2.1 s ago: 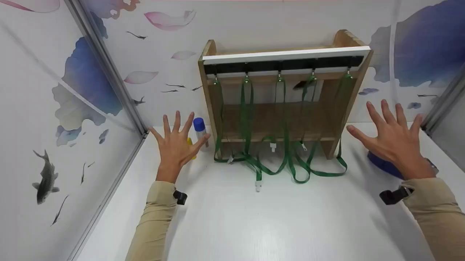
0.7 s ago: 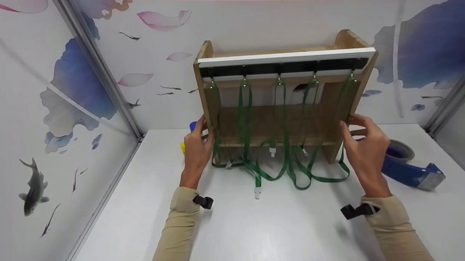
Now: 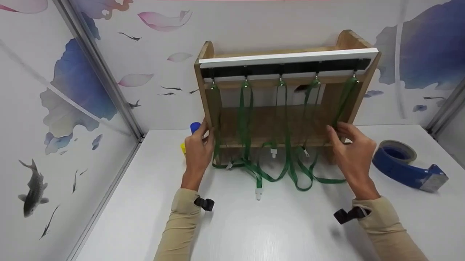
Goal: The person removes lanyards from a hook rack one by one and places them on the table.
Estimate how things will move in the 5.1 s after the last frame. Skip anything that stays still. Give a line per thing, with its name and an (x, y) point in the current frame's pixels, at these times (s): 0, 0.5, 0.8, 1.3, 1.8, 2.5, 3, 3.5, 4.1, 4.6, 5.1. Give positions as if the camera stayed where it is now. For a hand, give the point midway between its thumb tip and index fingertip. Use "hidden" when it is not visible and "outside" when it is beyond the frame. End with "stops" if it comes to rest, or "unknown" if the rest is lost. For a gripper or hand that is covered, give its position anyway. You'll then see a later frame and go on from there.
green lanyard: (336, 129) (336, 139) (338, 155) (334, 153) (348, 185) (345, 191) (356, 182) (357, 172) (359, 174) stops
right hand: (334, 126) (356, 116) (352, 120) (349, 125) (343, 160) (332, 183) (352, 173) (357, 167) (332, 148) (305, 132) (307, 129)

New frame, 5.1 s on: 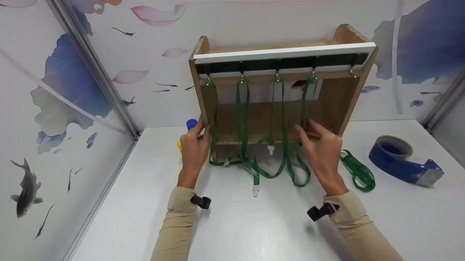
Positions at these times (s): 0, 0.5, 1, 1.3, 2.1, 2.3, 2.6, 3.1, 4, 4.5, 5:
green lanyard: (303, 129) (307, 130) (304, 129) (305, 130) (307, 158) (312, 167) (317, 180) (311, 189) (327, 171) (326, 178) (324, 178)
right hand: (304, 125) (312, 122) (305, 124) (316, 118) (321, 129) (322, 141) (318, 153) (306, 177) (325, 170) (324, 166) (344, 138)

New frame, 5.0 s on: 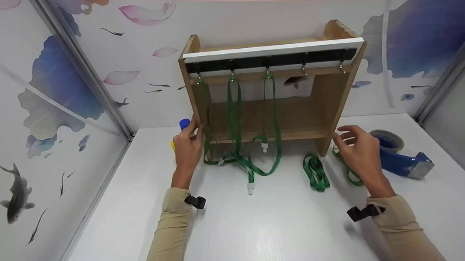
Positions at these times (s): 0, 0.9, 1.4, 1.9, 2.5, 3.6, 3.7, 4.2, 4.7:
green lanyard: (275, 128) (275, 128) (267, 124) (273, 140) (277, 152) (276, 173) (275, 172) (280, 170) (281, 172)
right hand: (337, 134) (269, 123) (271, 120) (288, 118) (285, 129) (277, 162) (275, 167) (284, 166) (329, 131)

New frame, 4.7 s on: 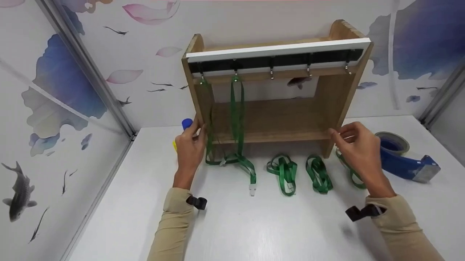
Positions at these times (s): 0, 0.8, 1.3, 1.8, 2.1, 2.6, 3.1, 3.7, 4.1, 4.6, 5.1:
green lanyard: (238, 131) (238, 131) (238, 131) (239, 128) (239, 128) (238, 129) (236, 130) (247, 138) (246, 137) (242, 155) (250, 170)
left hand: (207, 121) (203, 121) (237, 121) (244, 116) (242, 114) (239, 114) (238, 114) (245, 112) (245, 111) (253, 127) (264, 163)

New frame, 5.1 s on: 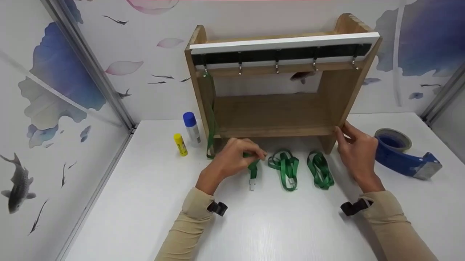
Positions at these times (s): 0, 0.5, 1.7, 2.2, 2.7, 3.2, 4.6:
green lanyard: (211, 122) (211, 122) (211, 122) (214, 113) (212, 114) (203, 139) (219, 165)
left hand: (266, 158) (264, 186) (217, 116) (219, 116) (209, 110) (200, 109) (231, 161)

